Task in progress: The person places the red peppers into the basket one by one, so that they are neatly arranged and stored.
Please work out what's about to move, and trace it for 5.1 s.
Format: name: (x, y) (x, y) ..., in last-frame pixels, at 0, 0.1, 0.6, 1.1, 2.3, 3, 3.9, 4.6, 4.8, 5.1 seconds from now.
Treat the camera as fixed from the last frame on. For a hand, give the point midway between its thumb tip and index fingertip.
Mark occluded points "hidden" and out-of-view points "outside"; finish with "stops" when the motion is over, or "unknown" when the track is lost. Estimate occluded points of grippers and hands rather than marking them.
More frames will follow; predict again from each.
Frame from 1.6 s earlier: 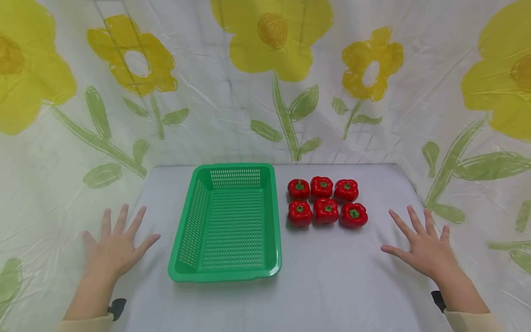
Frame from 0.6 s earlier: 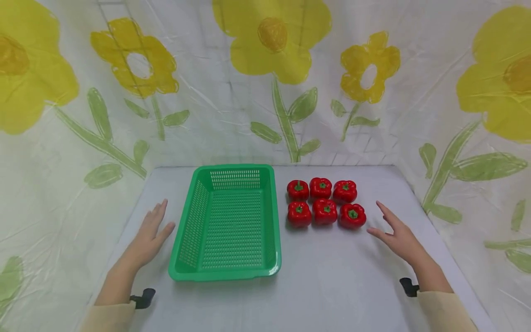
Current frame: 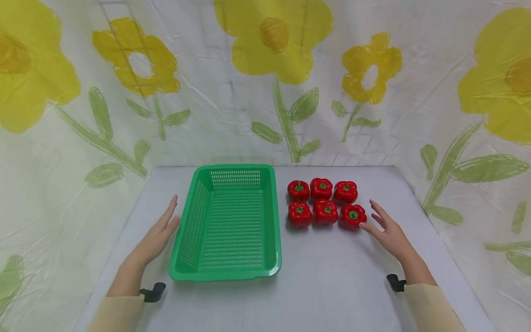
red bell pepper: (353, 217) (353, 217) (353, 217) (353, 217) (361, 215) (358, 206) (346, 195) (332, 192) (328, 191) (323, 190)
right hand: (363, 211) (362, 211) (359, 212) (356, 212) (362, 211) (360, 201) (347, 191) (332, 188) (329, 186) (323, 185)

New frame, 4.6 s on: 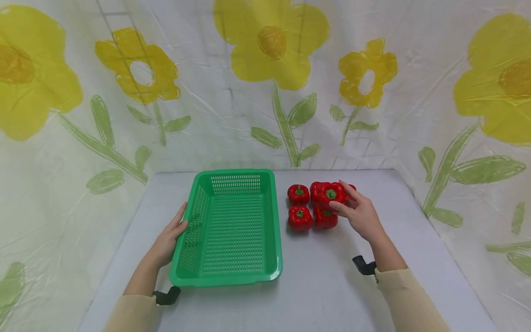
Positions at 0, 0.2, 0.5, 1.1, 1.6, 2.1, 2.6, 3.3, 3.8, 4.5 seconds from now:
red bell pepper: (331, 195) (328, 194) (322, 193) (310, 193) (299, 193) (288, 188) (278, 189) (260, 185) (249, 183) (236, 181)
right hand: (331, 191) (328, 189) (322, 188) (310, 188) (299, 188) (288, 183) (277, 183) (258, 179) (247, 176) (233, 175)

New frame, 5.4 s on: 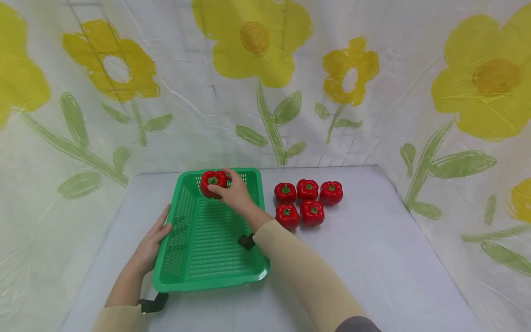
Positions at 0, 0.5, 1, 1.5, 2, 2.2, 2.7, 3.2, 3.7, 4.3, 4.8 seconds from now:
red bell pepper: (214, 184) (212, 191) (208, 195) (206, 196) stops
right hand: (212, 177) (208, 184) (205, 189) (203, 190) (203, 191) (202, 192) (203, 190) (206, 178) (207, 166) (211, 163) (227, 164)

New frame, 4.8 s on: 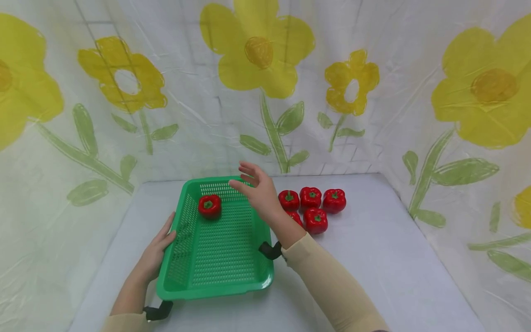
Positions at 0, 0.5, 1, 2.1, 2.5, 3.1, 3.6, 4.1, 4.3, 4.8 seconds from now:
right hand: (231, 171) (248, 178) (263, 186) (295, 196) (306, 198) (317, 206) (316, 212) stops

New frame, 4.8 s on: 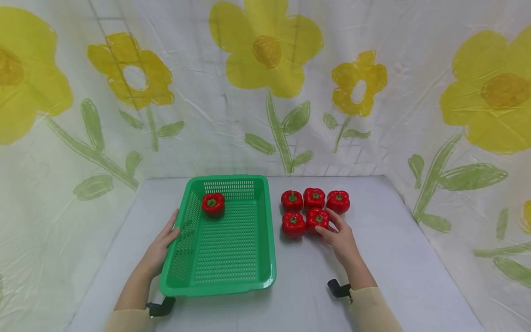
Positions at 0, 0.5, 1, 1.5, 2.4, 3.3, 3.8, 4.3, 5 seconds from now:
red bell pepper: (318, 220) (319, 218) (323, 212) (322, 207) (310, 198) (299, 193) (290, 190) (282, 186) (268, 181)
right hand: (318, 216) (321, 213) (326, 207) (324, 202) (313, 194) (300, 188) (292, 185) (283, 181) (270, 174)

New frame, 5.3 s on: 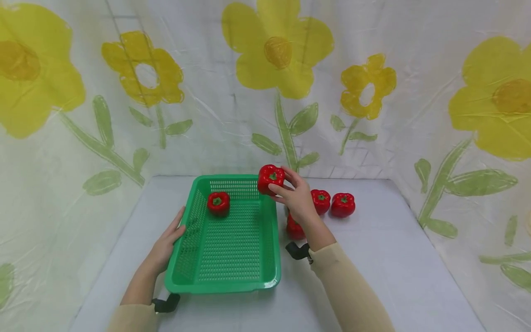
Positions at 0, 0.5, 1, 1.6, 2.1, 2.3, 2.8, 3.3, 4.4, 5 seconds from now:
red bell pepper: (271, 180) (261, 176) (254, 175) (248, 180) (242, 184) (242, 187) (240, 194) (240, 196) stops
right hand: (272, 174) (262, 171) (255, 170) (247, 174) (241, 179) (240, 181) (239, 188) (238, 190) (240, 194) (244, 194)

